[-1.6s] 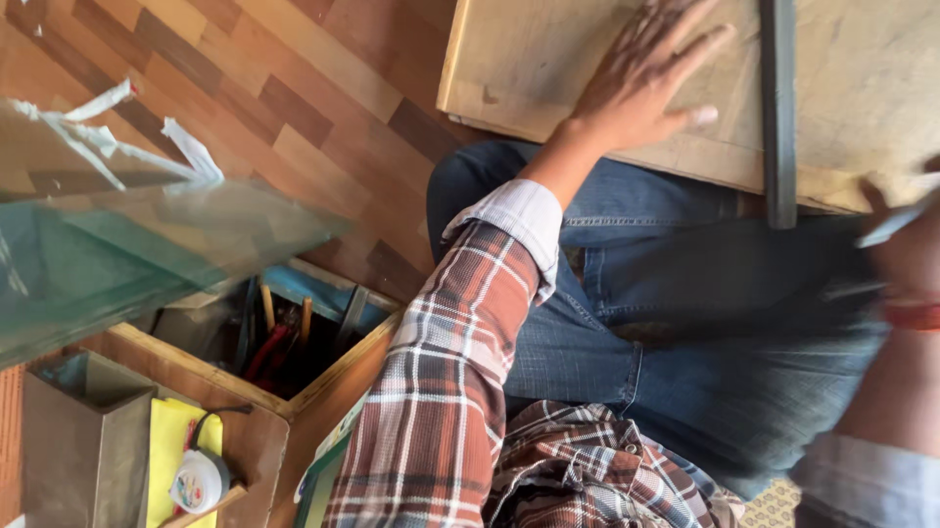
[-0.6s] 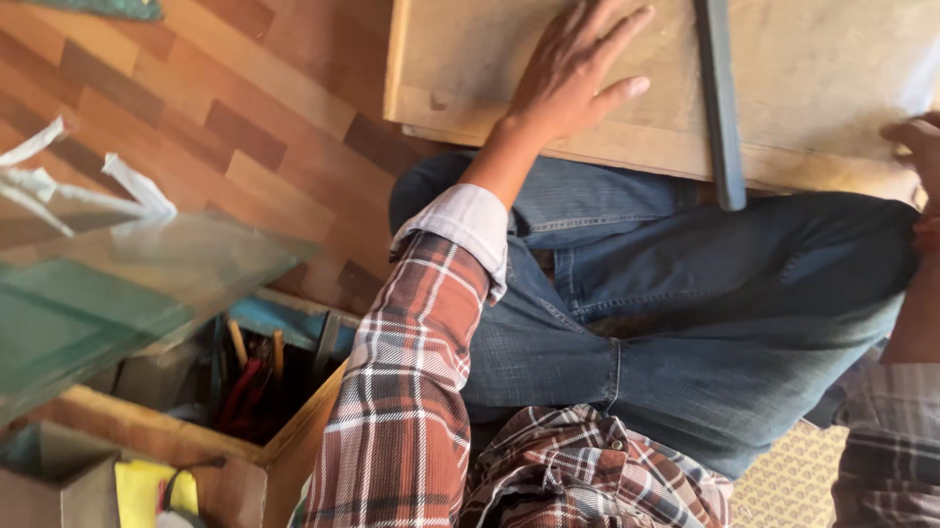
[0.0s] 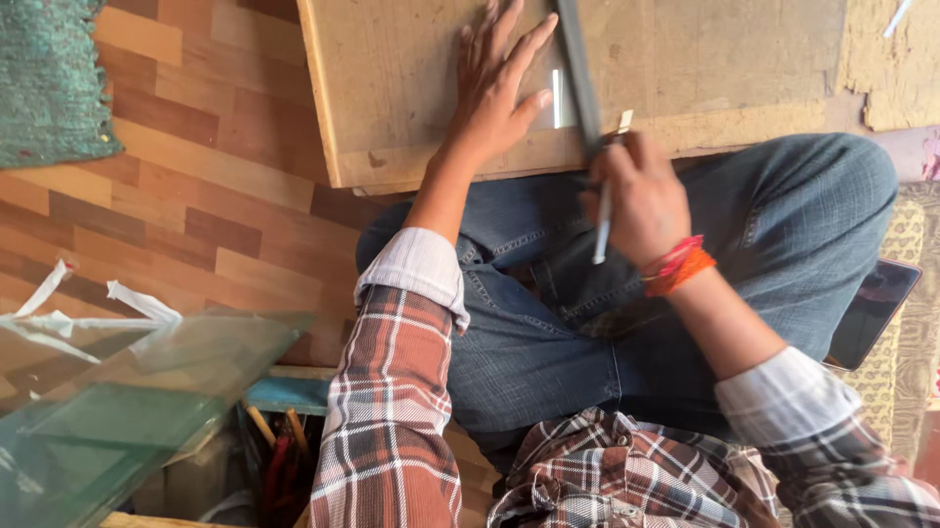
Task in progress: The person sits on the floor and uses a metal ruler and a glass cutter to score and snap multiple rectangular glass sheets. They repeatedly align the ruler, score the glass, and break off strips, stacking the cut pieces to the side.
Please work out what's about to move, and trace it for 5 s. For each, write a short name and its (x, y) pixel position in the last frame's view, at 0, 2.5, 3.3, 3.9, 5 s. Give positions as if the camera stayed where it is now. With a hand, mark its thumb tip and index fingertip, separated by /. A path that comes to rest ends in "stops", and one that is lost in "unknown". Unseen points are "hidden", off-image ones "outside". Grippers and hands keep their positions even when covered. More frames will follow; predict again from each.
dark metal ruler: (577, 73) (556, 106) (660, 81) (698, 93) (698, 93)
pen-shaped glass cutter: (611, 191) (611, 41) (697, 132) (625, 236) (634, 231)
clear rectangular glass sheet: (470, 73) (470, 73) (470, 73) (475, 121) (229, 96)
left hand: (551, 93)/(548, 16) (561, 145)/(559, 29) (563, 181)/(560, 81) (561, 184)/(564, 132) (205, 65)/(185, 59)
right hand: (586, 197)/(600, 172) (573, 72)/(585, 66) (668, 133)/(694, 118) (626, 174)/(583, 190) (624, 179)/(595, 197)

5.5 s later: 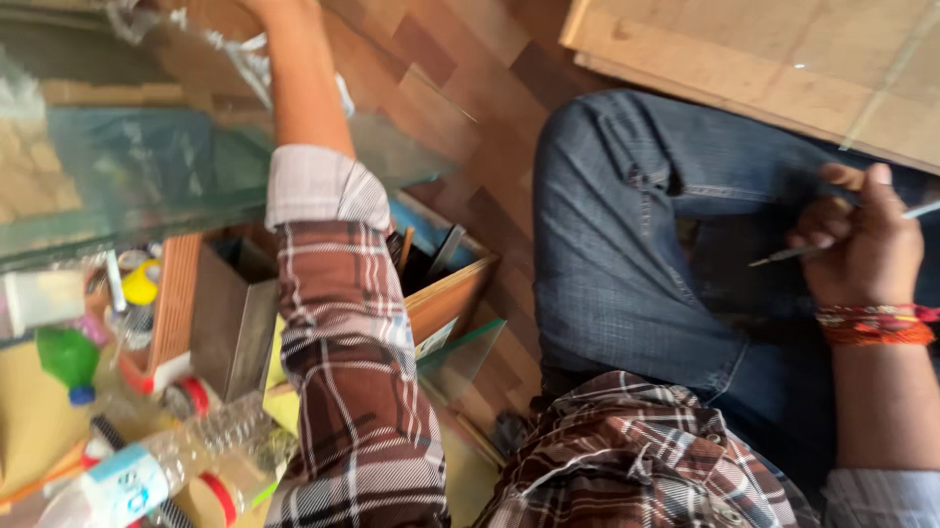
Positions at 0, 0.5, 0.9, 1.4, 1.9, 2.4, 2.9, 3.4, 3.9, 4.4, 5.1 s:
pen-shaped glass cutter: (844, 238) (816, 245) (810, 245) (819, 254) outside outside outside outside outside outside outside
clear rectangular glass sheet: (298, 14) (172, 96) (187, 98) (151, 128) hidden hidden hidden hidden hidden hidden hidden
right hand: (882, 171)/(831, 187) (889, 180)/(833, 195) (885, 180)/(830, 192) (887, 193)/(847, 196) outside outside outside outside outside outside outside

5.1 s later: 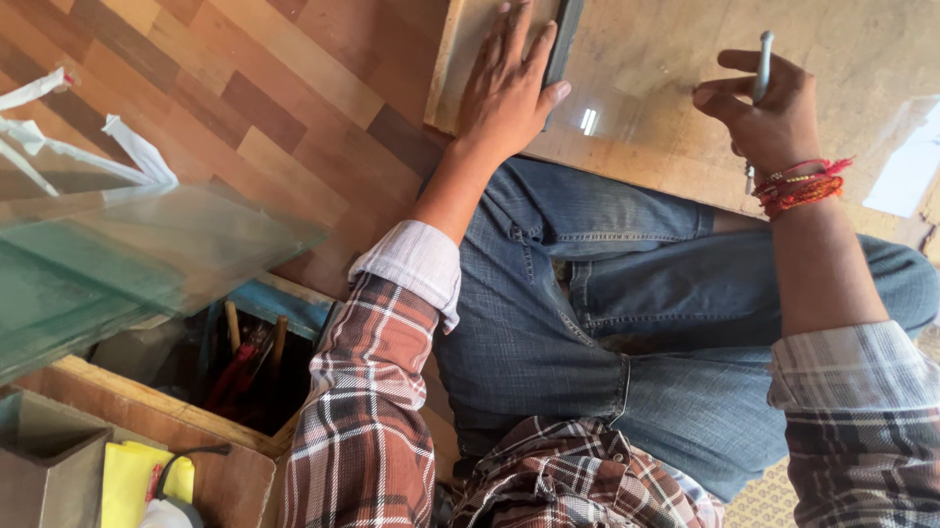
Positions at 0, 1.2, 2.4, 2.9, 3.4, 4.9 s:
dark metal ruler: (561, 47) (714, 114) (708, 96) (704, 97) (696, 103) (772, 158)
pen-shaped glass cutter: (758, 106) (800, 168) hidden hidden (753, 96) (723, 239)
clear rectangular glass sheet: (646, 81) (643, 95) (643, 95) (643, 95) (643, 95) (629, 98)
left hand: (566, 86)/(548, 20) (648, 197)/(695, 72) (646, 200)/(704, 74) (650, 196)/(710, 74) (650, 195)/(706, 77) (672, 223)/(670, 214)
right hand: (705, 98)/(721, 62) (813, 148)/(769, 136) unknown

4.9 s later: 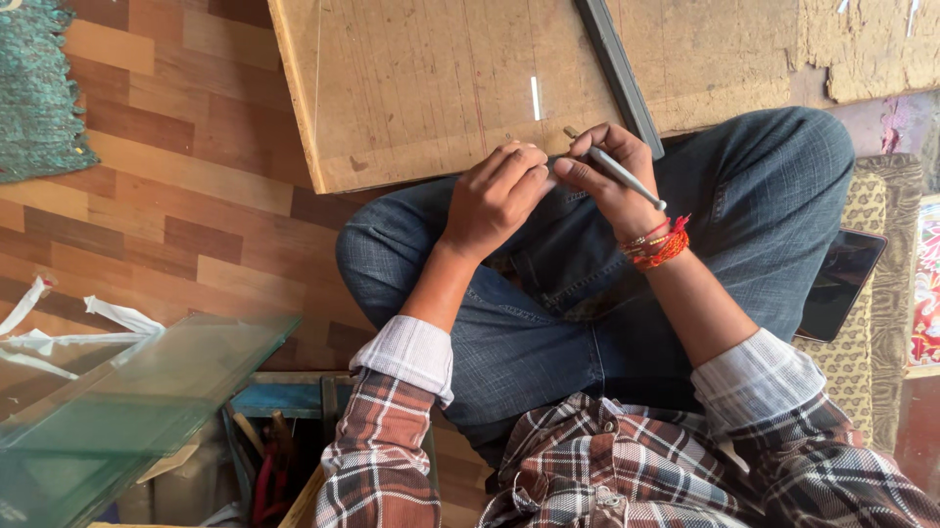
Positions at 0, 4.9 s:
clear rectangular glass sheet: (470, 81) (57, 479)
left hand: (549, 178)/(539, 172) (281, 364)/(263, 331)

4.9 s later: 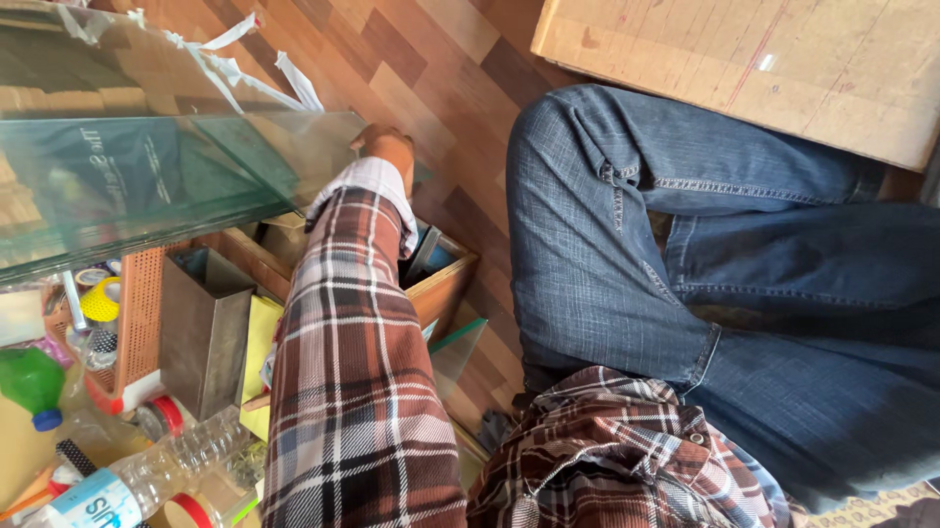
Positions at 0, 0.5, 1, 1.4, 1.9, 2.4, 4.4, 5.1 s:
pen-shaped glass cutter: hidden hidden outside outside (835, 149) outside hidden outside
clear rectangular glass sheet: (220, 183) (182, 181) (274, 154) stops
left hand: (398, 198)/(396, 162) (400, 190)/(389, 156) (446, 113)/(413, 89) outside outside (795, 115)/outside (808, 117)/outside (872, 47)/outside

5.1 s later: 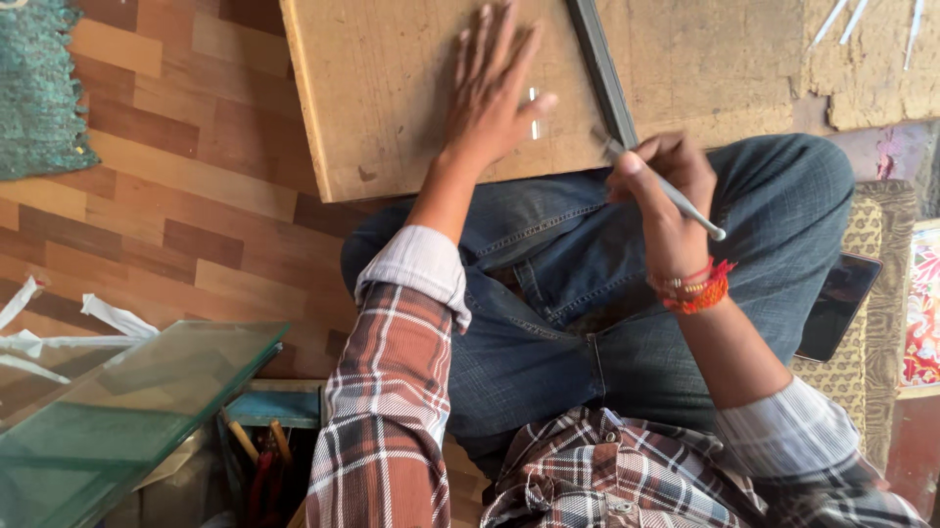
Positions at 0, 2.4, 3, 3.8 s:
pen-shaped glass cutter: (661, 185) (609, 214) (614, 219) hidden
clear rectangular glass sheet: (448, 85) outside outside hidden
left hand: (560, 108)/(547, 26) outside outside (56, 333)/(29, 333)
right hand: (629, 155)/(630, 155) (623, 181)/(603, 179) (624, 185)/(626, 199) (639, 157)/(636, 155)

